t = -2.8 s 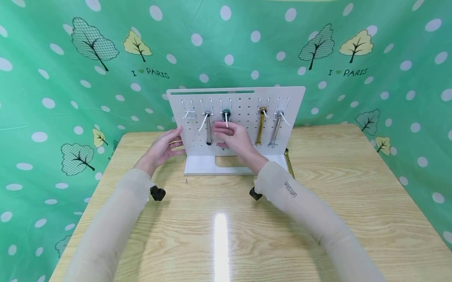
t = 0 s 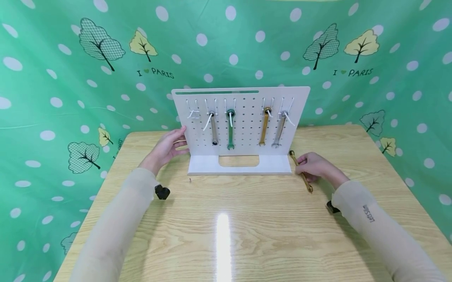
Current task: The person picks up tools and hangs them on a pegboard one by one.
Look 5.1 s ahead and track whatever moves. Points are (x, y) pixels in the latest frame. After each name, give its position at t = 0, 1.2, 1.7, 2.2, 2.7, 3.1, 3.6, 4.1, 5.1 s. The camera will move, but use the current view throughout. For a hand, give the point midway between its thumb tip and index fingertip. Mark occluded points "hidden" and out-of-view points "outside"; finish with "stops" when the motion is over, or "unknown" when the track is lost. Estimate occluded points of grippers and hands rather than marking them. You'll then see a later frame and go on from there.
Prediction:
long gold combination wrench: (301, 172) (282, 171) (253, 166) (230, 162) (208, 156) (198, 146) (195, 144) (196, 142) (199, 135)
right hand: (295, 167) (276, 167) (246, 161) (224, 158) (202, 151) (192, 143) (189, 139) (190, 140) (194, 131)

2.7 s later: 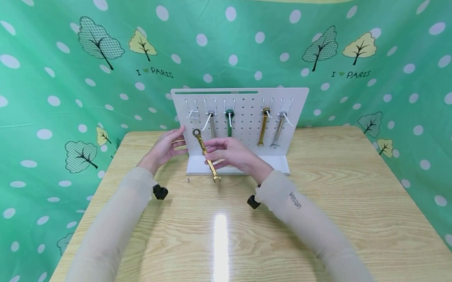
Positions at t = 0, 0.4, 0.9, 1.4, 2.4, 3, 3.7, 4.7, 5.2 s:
long gold combination wrench: (207, 156) (197, 146) (194, 144) (195, 142) (198, 135) (205, 135) (209, 136) (209, 139) (208, 142)
white wire pegboard hook: (192, 111) (192, 111) (192, 111) (192, 111) (192, 111) (203, 166) (191, 141) (184, 125) (190, 112)
left hand: (183, 129) (182, 129) (183, 129) (182, 129) (186, 150) (196, 166) (187, 146) (181, 129) (188, 116)
right hand: (201, 151) (191, 142) (188, 139) (189, 140) (193, 130) (199, 130) (205, 130) (204, 135) (203, 139)

